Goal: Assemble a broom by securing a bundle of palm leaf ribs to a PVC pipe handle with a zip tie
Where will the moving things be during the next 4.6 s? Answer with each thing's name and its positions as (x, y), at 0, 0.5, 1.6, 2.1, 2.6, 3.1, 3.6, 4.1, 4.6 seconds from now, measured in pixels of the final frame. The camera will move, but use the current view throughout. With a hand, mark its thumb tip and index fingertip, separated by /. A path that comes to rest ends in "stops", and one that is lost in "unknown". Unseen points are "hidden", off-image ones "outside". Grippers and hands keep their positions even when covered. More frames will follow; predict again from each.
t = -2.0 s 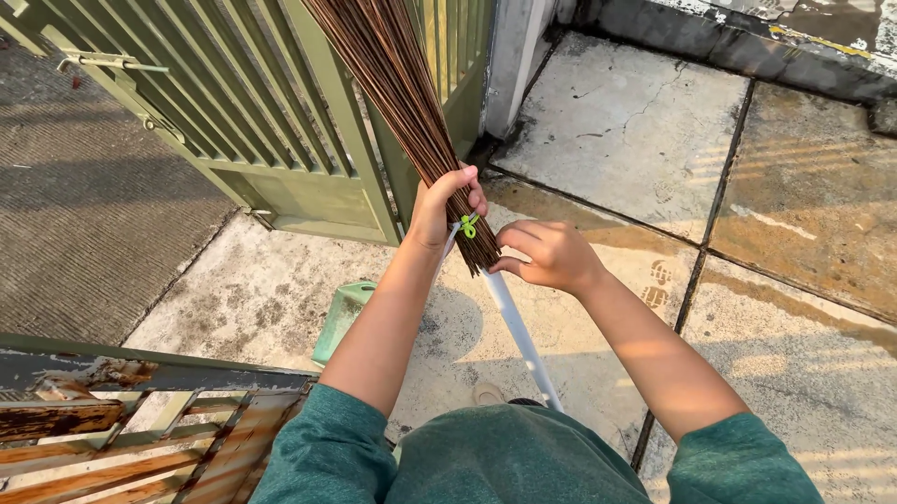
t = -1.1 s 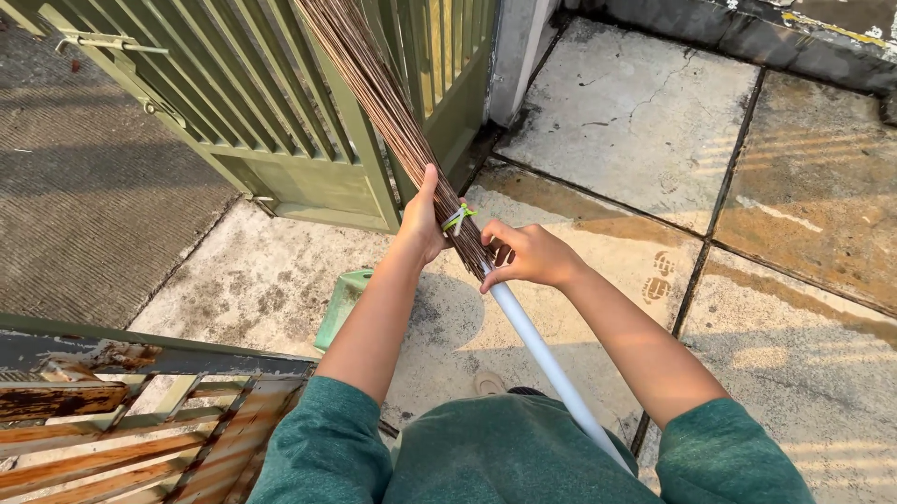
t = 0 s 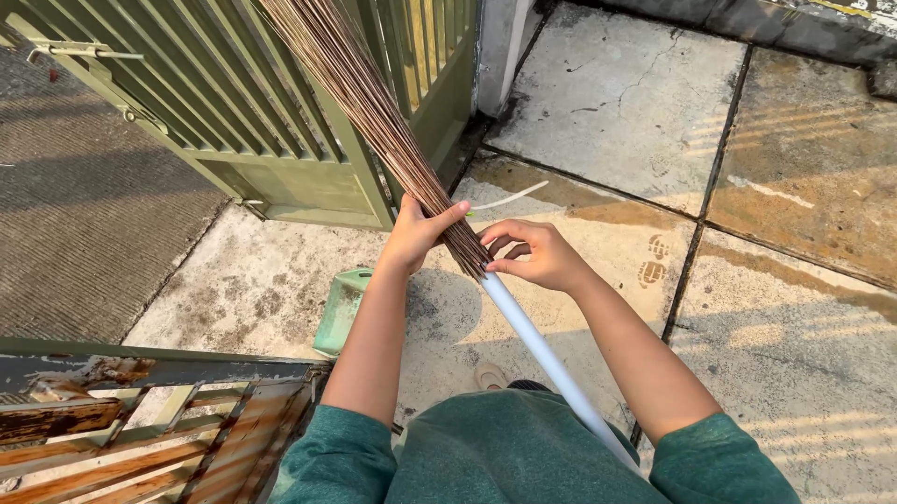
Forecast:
bundle of brown palm leaf ribs: (378, 119) (365, 115) (406, 100) (347, 103) (311, 108) (345, 111) (357, 113) (319, 136) (327, 141)
white PVC pipe: (551, 364) (559, 366) (508, 320) (528, 326) (536, 321) (542, 366) (541, 366) (547, 380) (548, 381)
left hand: (470, 200)/(439, 194) (479, 244)/(426, 206) (476, 192)/(446, 172) (443, 176)/(443, 191) (396, 159)/(409, 181) (402, 164)/(428, 189) (412, 169)/(436, 196) (386, 186)/(413, 210) (441, 230)/(405, 224)
right hand: (488, 267)/(483, 245) (496, 258)/(490, 259) (479, 247)/(485, 247) (472, 250)/(480, 248) (484, 263)/(486, 259) (458, 278)/(469, 249) (475, 270)/(472, 246) (467, 265)/(448, 262) (463, 280)/(464, 273)

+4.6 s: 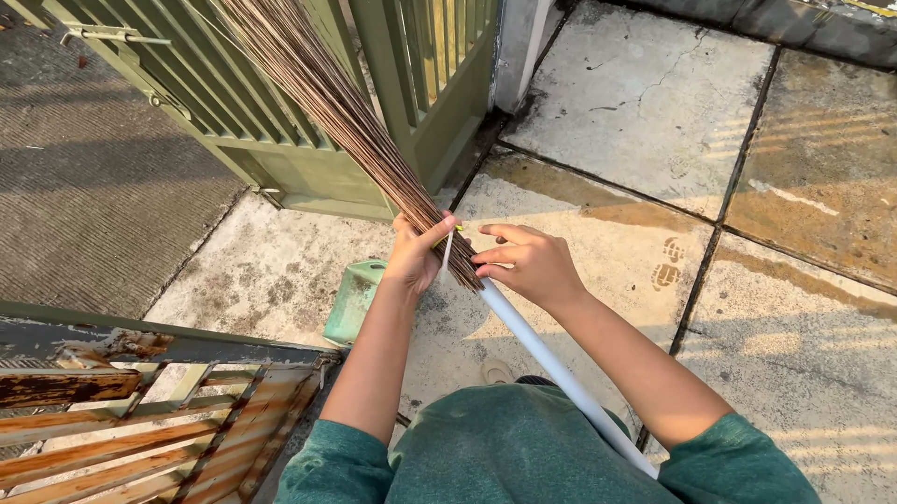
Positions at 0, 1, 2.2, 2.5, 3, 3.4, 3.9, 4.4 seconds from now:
bundle of brown palm leaf ribs: (348, 126) (356, 132) (377, 140) (382, 122) (330, 92) (248, 136) (265, 127) (260, 132)
white PVC pipe: (558, 372) (566, 371) (579, 383) (578, 353) (577, 302) (651, 299) (640, 290) (632, 258)
left hand: (456, 219)/(421, 211) (480, 272)/(428, 233) (498, 295)/(444, 248) (495, 268)/(451, 227) (495, 241)/(486, 203) (455, 191)/(467, 209) (458, 176)/(459, 197) (459, 166)/(462, 187)
right hand: (477, 268)/(478, 261) (498, 272)/(489, 270) (513, 292)/(499, 290) (515, 263)/(509, 264) (498, 242)/(497, 231) (477, 242)/(486, 238) (491, 231)/(502, 233) (492, 220)/(492, 217)

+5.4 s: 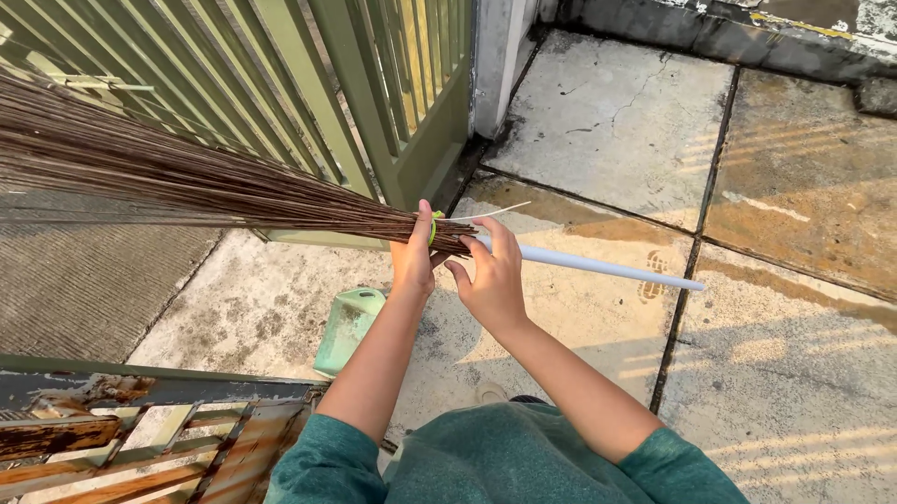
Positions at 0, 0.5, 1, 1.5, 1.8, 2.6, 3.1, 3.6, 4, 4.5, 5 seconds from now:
bundle of brown palm leaf ribs: (231, 185) (243, 151) (240, 134) (308, 133) (328, 136) (347, 138) (355, 145) (353, 143) (350, 142) (353, 137) (359, 138)
white PVC pipe: (596, 266) (569, 292) (627, 325) (557, 359) (547, 380) (550, 384) (556, 390) stops
left hand: (426, 200)/(428, 215) (432, 198)/(428, 211) (397, 176)/(416, 201) (410, 190)/(449, 227) (421, 200)/(451, 238) (436, 200)/(461, 241) (447, 208)/(468, 248) (452, 207)/(469, 248) (453, 210)/(466, 250) (457, 209)/(456, 234) (467, 214)/(459, 234)
right hand: (448, 262)/(462, 241) (451, 245)/(462, 245) (481, 257)/(484, 251) (474, 279)/(476, 262) (490, 320)/(472, 274) (470, 285)/(466, 256) (479, 285)/(471, 270) (475, 289)/(480, 279) (476, 284)/(470, 266) (481, 280)/(469, 283) (485, 284)/(480, 285)

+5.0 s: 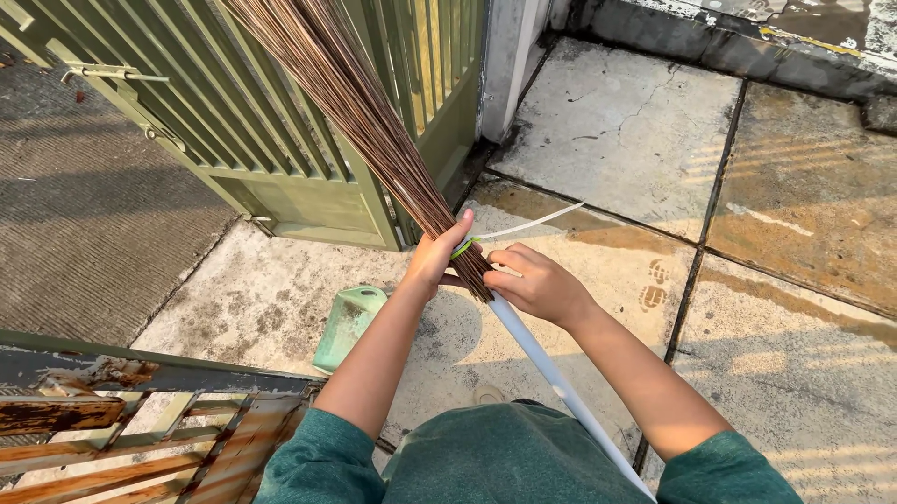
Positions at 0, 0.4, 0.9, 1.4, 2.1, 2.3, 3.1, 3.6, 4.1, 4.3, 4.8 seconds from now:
bundle of brown palm leaf ribs: (371, 133) (378, 135) (371, 138) (371, 133) (359, 128) (371, 133) (362, 126) (366, 126) (380, 128) (384, 133) (357, 146)
white PVC pipe: (563, 388) (561, 387) (559, 382) (559, 381) (568, 374) (562, 382) (546, 343) (559, 379) (549, 374) (546, 377) (554, 389)
left hand: (475, 211)/(465, 232) (476, 213)/(467, 233) (468, 203)/(463, 227) (468, 202)/(464, 227) (448, 189)/(449, 211) (458, 190)/(464, 220) (467, 189)/(464, 214) (450, 185)/(447, 198) (445, 179)/(480, 222) (458, 194)/(485, 231) (426, 195)/(436, 193)
right hand: (490, 281)/(485, 282) (482, 271)/(481, 261) (485, 264)/(476, 267) (481, 259)/(482, 260) (490, 270)/(481, 267) (485, 267)/(486, 263) (489, 259)/(491, 263) (468, 281)/(478, 257) (469, 292)/(473, 257) (475, 291)/(484, 259) (471, 309)/(464, 295)

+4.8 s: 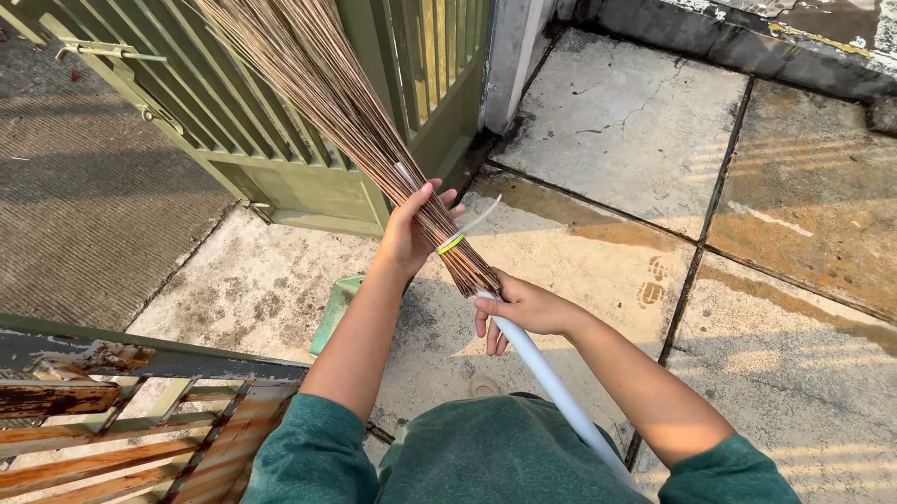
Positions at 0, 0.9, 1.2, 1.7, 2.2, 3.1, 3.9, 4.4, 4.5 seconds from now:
bundle of brown palm leaf ribs: (362, 133) (354, 139) (350, 137) (363, 130) (370, 142) (353, 134) (383, 139) stops
white PVC pipe: (555, 385) (536, 383) (529, 381) (544, 379) (549, 384) (558, 385) (562, 380) (546, 368) (546, 366)
left hand: (431, 185)/(441, 184) (412, 185)/(427, 200) (414, 193)/(427, 203) (437, 179)/(440, 202) (403, 169)/(438, 205) (411, 181)/(435, 215) (415, 169)/(447, 195) (409, 157)/(442, 194) (405, 154)/(442, 190)
right hand: (474, 303)/(466, 288) (482, 309)/(473, 279) (477, 306)/(471, 280) (492, 294)/(486, 272) (487, 285)/(485, 264) (482, 273)/(483, 269) (515, 282)/(517, 282) (498, 282)/(512, 265) (498, 278)/(510, 261)

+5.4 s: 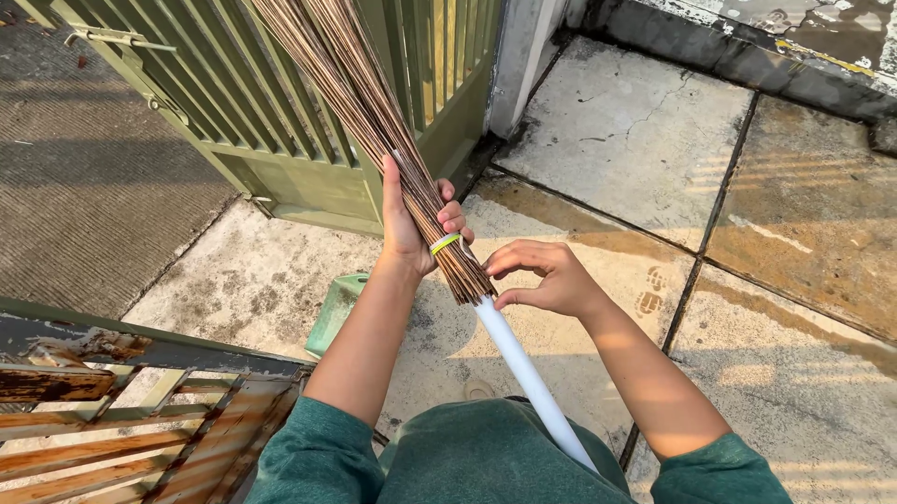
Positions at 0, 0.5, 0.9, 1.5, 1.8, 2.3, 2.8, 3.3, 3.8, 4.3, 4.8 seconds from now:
bundle of brown palm leaf ribs: (381, 133) (393, 132) (399, 134) (386, 140) (390, 137) (398, 139) (394, 138) (397, 144) (392, 138) (383, 127) (392, 123)
white PVC pipe: (534, 384) (537, 380) (547, 381) (557, 384) (556, 381) (557, 380) (556, 379) (557, 382) (553, 377) (548, 366) (551, 374)
left hand: (379, 161)/(447, 195) (410, 162)/(454, 201) (453, 172)/(459, 206) (429, 180)/(437, 201) (430, 175)/(442, 196) (440, 178)/(452, 199) (440, 184)/(451, 203) (445, 192)/(453, 210) (443, 187)/(444, 204) (416, 164)/(435, 181) (386, 155)/(446, 173)
right hand: (492, 306)/(488, 274) (496, 293)/(496, 257) (497, 278)/(498, 266) (502, 283)/(512, 288) (510, 287)/(512, 285) (497, 273)/(496, 263) (497, 274)/(493, 262) (497, 277)/(491, 259) (495, 271)/(501, 274) (503, 286)/(506, 284) (482, 284)/(500, 260)

